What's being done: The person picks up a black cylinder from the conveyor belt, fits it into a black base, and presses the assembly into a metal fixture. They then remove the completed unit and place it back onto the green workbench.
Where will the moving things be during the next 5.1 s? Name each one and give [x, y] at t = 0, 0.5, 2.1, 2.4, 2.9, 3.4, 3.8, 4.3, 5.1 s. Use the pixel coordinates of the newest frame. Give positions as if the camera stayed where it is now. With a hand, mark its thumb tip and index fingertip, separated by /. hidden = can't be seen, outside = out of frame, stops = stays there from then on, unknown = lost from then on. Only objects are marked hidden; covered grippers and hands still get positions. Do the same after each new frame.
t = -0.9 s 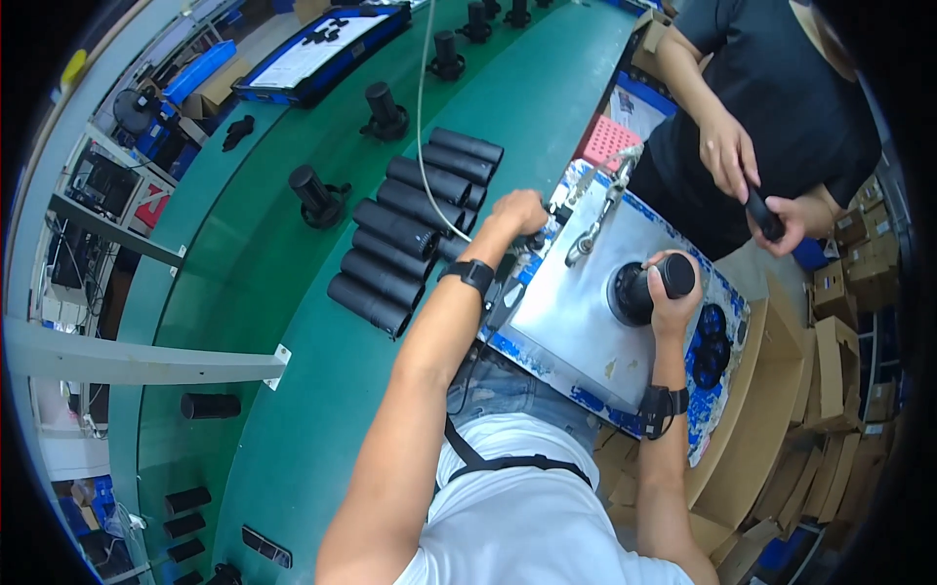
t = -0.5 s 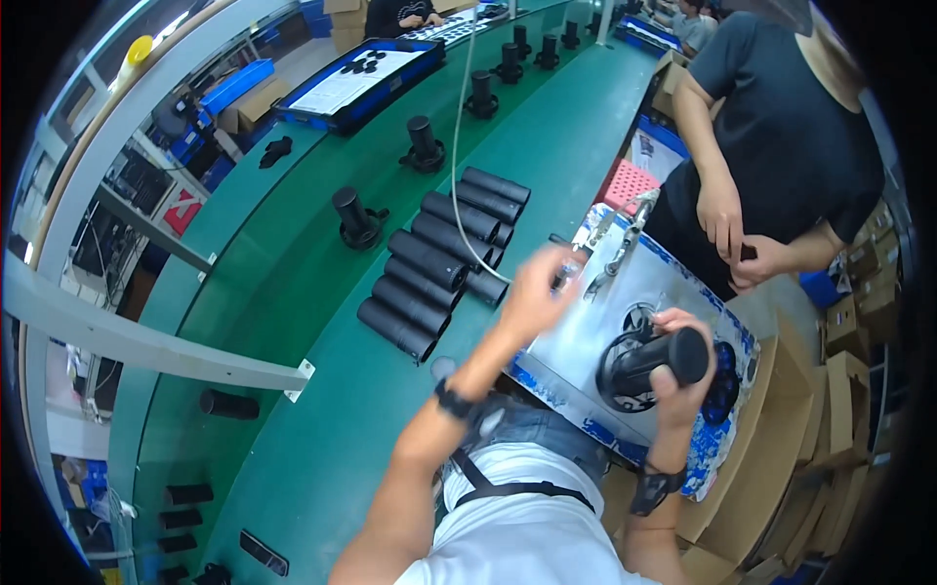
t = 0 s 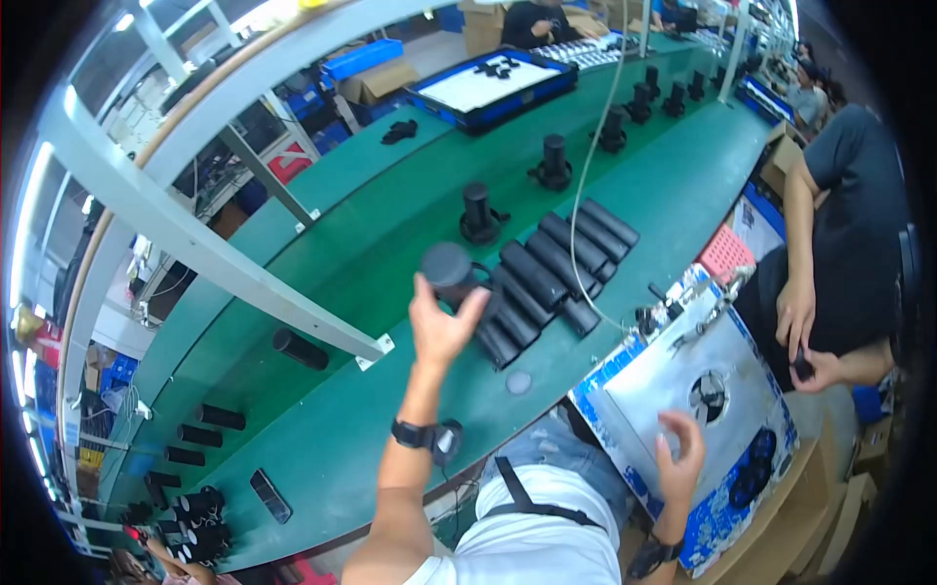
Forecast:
black cylinder with capped end: [452, 276] [401, 266] hidden hidden hidden [342, 311] stops
black cylinder tube: [495, 341] [495, 341] [495, 341] [495, 341] [495, 341] [495, 341] [495, 341] [483, 334] [617, 413]
left hand: [486, 296]/[451, 276] [423, 268]/[386, 261] [216, 39]/[220, 46] [244, 32]/[240, 32] [262, 27]/[257, 21] [464, 269]/[456, 245] [460, 368]/[456, 358] [492, 334]/[457, 316] [595, 398]/[632, 408]
right hand: [660, 442]/[670, 420] [658, 455]/[661, 447] [665, 473]/[694, 468] [669, 460]/[701, 448] [718, 355]/[754, 318] [668, 416]/[703, 384] [669, 490]/[693, 489] [679, 494]/[702, 491] [676, 524]/[675, 508]

